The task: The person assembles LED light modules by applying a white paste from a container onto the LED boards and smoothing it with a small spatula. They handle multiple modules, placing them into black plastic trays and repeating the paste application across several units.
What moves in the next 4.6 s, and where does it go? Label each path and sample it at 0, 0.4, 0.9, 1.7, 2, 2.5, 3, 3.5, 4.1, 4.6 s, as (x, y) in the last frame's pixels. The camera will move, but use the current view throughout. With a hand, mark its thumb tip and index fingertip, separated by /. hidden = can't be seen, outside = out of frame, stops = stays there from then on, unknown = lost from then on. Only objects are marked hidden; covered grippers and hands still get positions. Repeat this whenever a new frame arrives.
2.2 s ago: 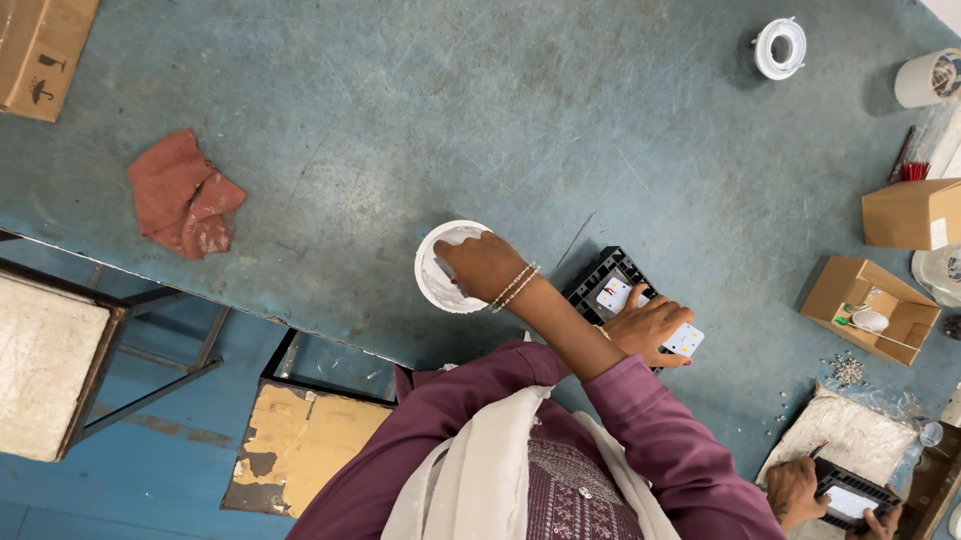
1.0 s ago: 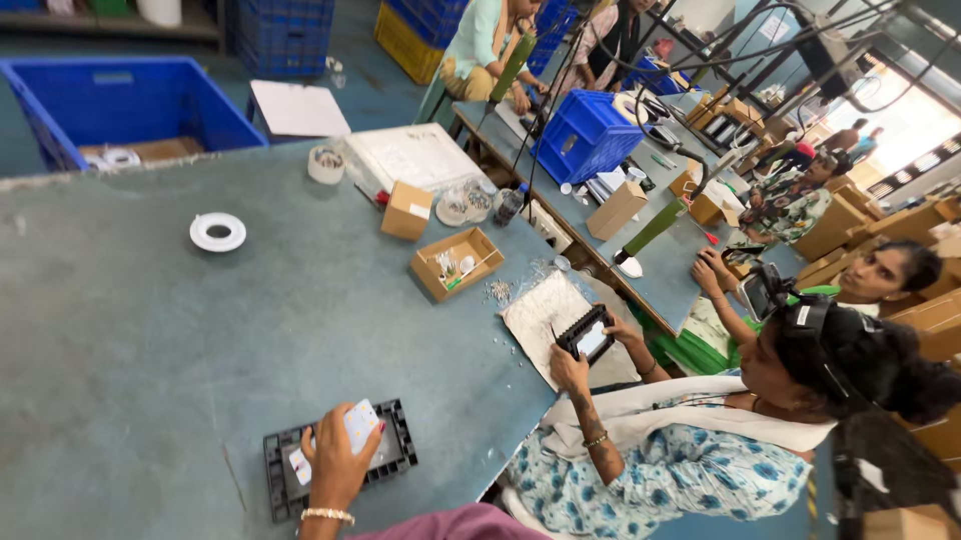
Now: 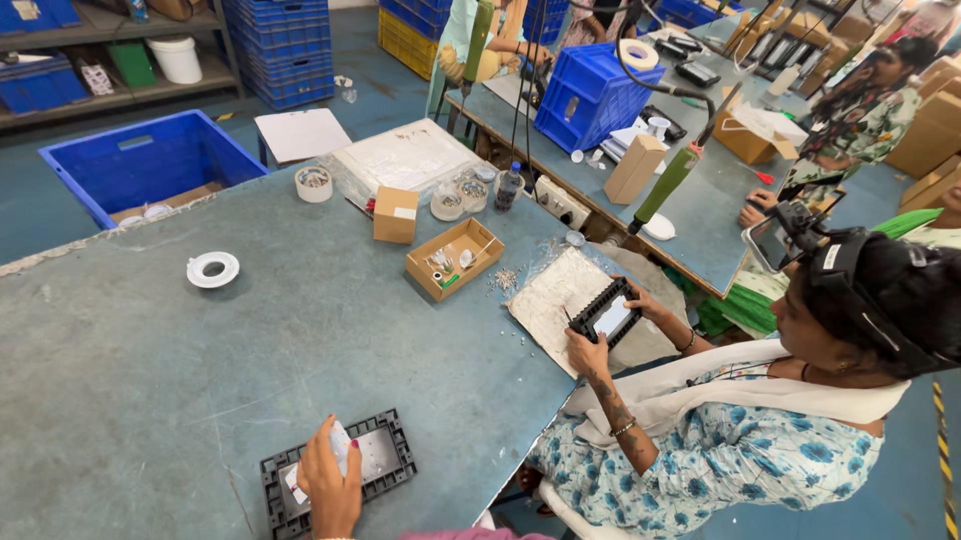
black plastic light housing tray: (342, 471) (342, 471) (351, 468) (339, 473) (331, 479) (326, 472) (343, 463) (334, 458) stops
white LED board: (336, 447) (323, 461) (327, 460) (297, 470) (290, 477) (285, 463) (307, 437) (279, 438) stops
flat metal spatula: hidden (291, 430) (403, 387) (396, 406) (390, 406) (398, 409) (398, 421) (374, 416) (313, 455) (315, 456)
left hand: (354, 448)/(330, 420) (337, 460)/(315, 438) (329, 449)/(327, 432) (307, 457)/(273, 427) (297, 468)/(257, 455) (292, 467)/(264, 457) (310, 442)/(289, 423) (287, 431)/(272, 421) (276, 445)/(269, 421) (278, 445)/(272, 425)
right hand: (479, 354)/(459, 353) (309, 421)/(308, 403) (412, 381)/(402, 375) (401, 401)/(394, 401) (397, 401)/(391, 402) (404, 404)/(396, 404) (403, 415)/(395, 416) (384, 414)/(373, 408) (336, 464)/(308, 457) (336, 467)/(314, 457)

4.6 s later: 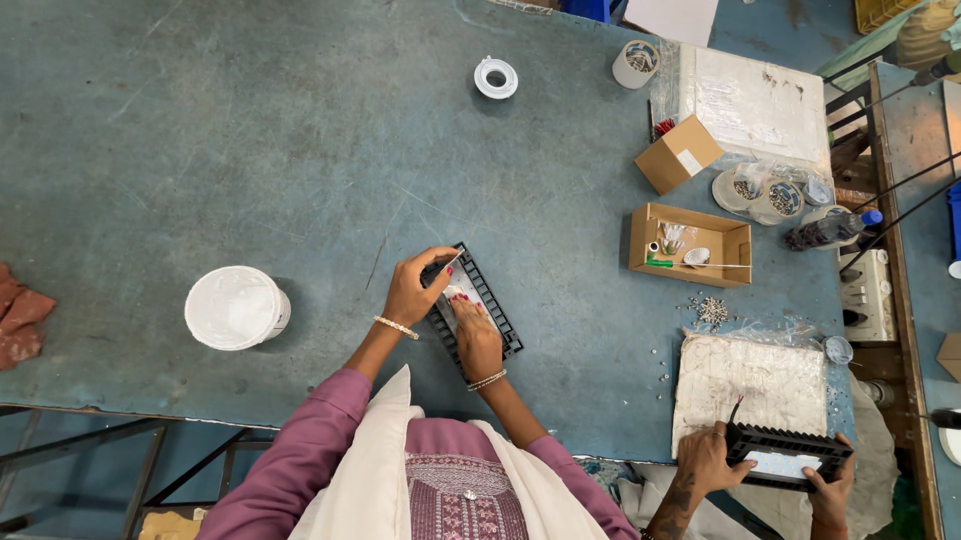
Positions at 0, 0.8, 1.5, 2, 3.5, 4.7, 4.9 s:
flat metal spatula: (458, 299) (460, 302) (460, 308) (455, 304) (459, 326) (497, 340) (517, 348)
left hand: (445, 271)/(454, 253) (445, 271)/(453, 255) (444, 271)/(450, 254) (445, 271)/(451, 256) (445, 271)/(451, 255) (449, 272)/(451, 256) (465, 276)/(463, 260)
right hand: (463, 320)/(456, 299) (459, 319)/(453, 298) (459, 334)/(454, 317) (461, 309)/(449, 297) (472, 323)/(457, 314) (502, 348)/(495, 335) (524, 354)/(524, 345)

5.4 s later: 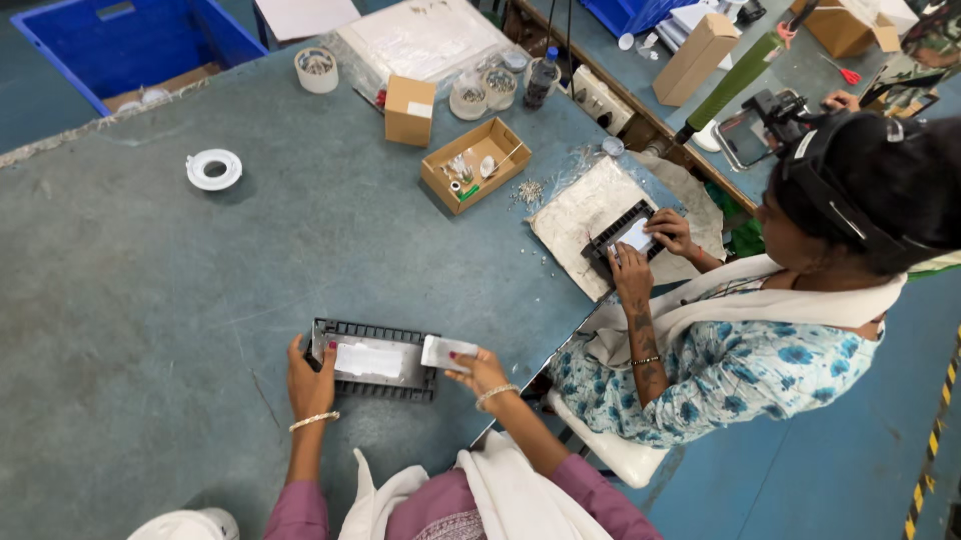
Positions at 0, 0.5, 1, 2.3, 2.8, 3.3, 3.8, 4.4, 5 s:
black plastic light housing tray: (374, 360) (386, 361) (389, 360) (395, 362) (396, 363) (393, 359) (394, 361) (396, 355) (398, 341)
white LED board: (317, 341) (347, 383) (351, 388) (352, 391) (353, 388) (345, 389) (343, 389) (380, 355) (369, 359)
flat metal spatula: (449, 354) (423, 345) (402, 345) (374, 367) (367, 372) (400, 353) (414, 344) (440, 315) (286, 330)
left hand: (332, 346)/(297, 335) (366, 386)/(319, 382) (366, 391)/(323, 383) (370, 398)/(326, 386) (370, 398)/(326, 385) (366, 396)/(323, 383) (367, 398)/(325, 385) (381, 380)/(355, 355) (394, 360)/(364, 341)
right hand: (456, 353)/(452, 348) (426, 347)/(426, 340) (404, 356)/(405, 338) (381, 378)/(381, 364) (395, 369)/(364, 376) (425, 346)/(405, 360) (431, 342)/(417, 349) (447, 309)/(435, 301) (303, 320)/(298, 323)

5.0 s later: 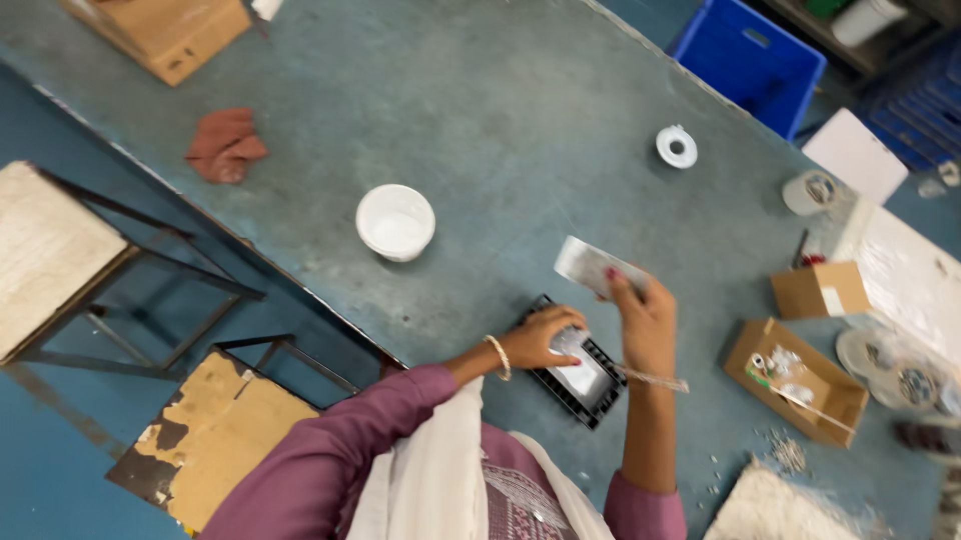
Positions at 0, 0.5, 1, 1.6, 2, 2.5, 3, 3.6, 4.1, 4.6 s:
white LED board: (568, 341) (586, 346) (608, 357) (597, 364) (593, 356) (592, 329) (592, 299) (592, 306) (592, 306) (606, 308)
flat metal spatula: (598, 268) (414, 229) (429, 234) (422, 252) (422, 244) (543, 262) (638, 353) (591, 323) (600, 331) (583, 322)
white paste tub: (395, 222) (395, 222) (408, 246) (411, 265) (406, 214) stops
left hand: (576, 364)/(582, 330) (592, 371)/(602, 341) (614, 379)/(620, 349) (602, 387)/(608, 355) (589, 379)/(597, 350) (584, 357)/(581, 349) (578, 313)/(604, 291) (577, 320)/(598, 295) (578, 318)/(598, 294) (594, 323)/(609, 298)
right hand: (614, 279)/(604, 275) (412, 232)/(415, 229) (426, 247)/(428, 249) (413, 261)/(417, 268) (424, 237)/(422, 248) (559, 267)/(548, 266) (645, 353)/(640, 346) (589, 325)/(591, 316) (604, 332)/(601, 327) (582, 322)/(575, 319)

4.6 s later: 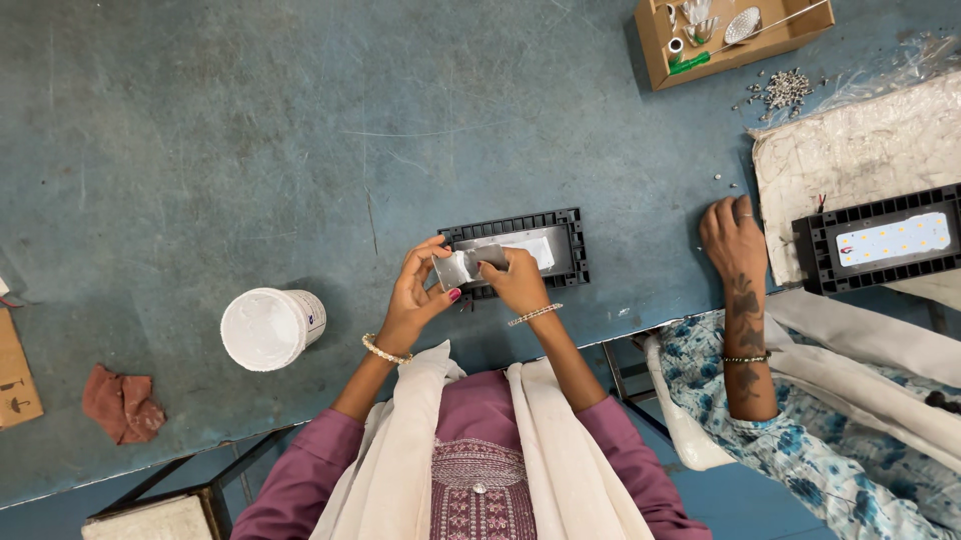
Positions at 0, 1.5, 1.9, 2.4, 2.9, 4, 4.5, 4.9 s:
left hand: (454, 295)/(447, 258) (443, 289)/(434, 247) (448, 289)/(437, 246) (452, 289)/(437, 241) (452, 285)/(441, 240) (438, 276)/(439, 248) (436, 277)/(436, 249) (431, 272)/(432, 244)
right hand: (482, 264)/(479, 262) (476, 262)/(476, 265) (469, 265)/(470, 268) (463, 270)/(472, 278) (462, 274)/(468, 278) (475, 270)/(476, 270) (484, 266)/(487, 265) (475, 261)/(475, 261)

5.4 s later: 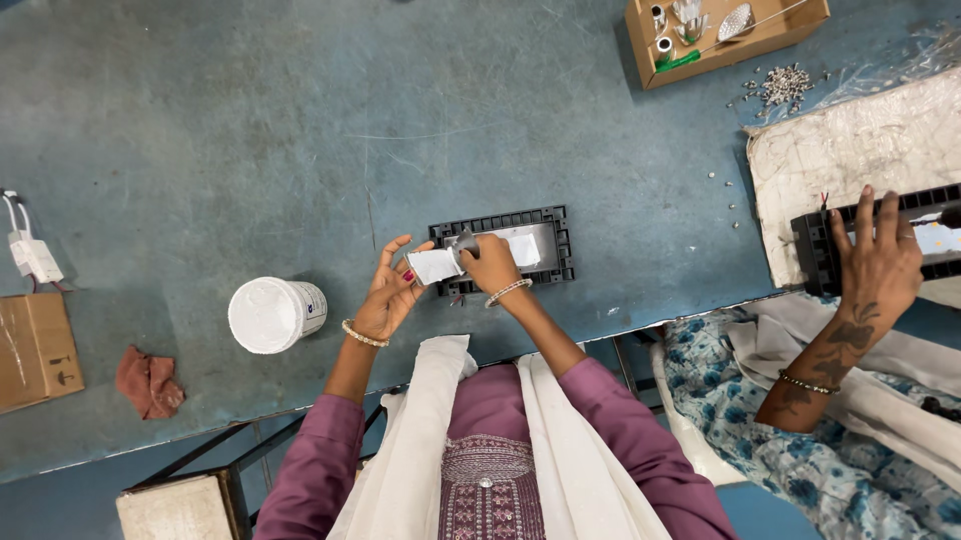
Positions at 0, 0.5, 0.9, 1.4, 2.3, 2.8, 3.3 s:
black plastic light housing tray: (502, 251) (502, 251) (502, 251) (502, 251) (502, 251) (499, 254) (564, 197)
white LED board: (432, 266) (426, 266) (432, 259) (447, 244) (503, 253) (498, 255) (563, 199)
flat metal spatula: (466, 247) (445, 257) (446, 278) (588, 228) (632, 246) (671, 263) (726, 290)
left hand: (411, 273)/(406, 235) (414, 272)/(408, 234) (412, 267)/(404, 233) (475, 257)/(442, 214) (507, 292)/(503, 260) (431, 249)/(396, 236) (528, 212)/(506, 194)
right hand: (464, 253)/(468, 255) (441, 265)/(450, 266) (443, 286)/(443, 279) (586, 231)/(587, 222) (631, 246)/(628, 250) (670, 262)/(665, 258) (724, 293)/(726, 288)

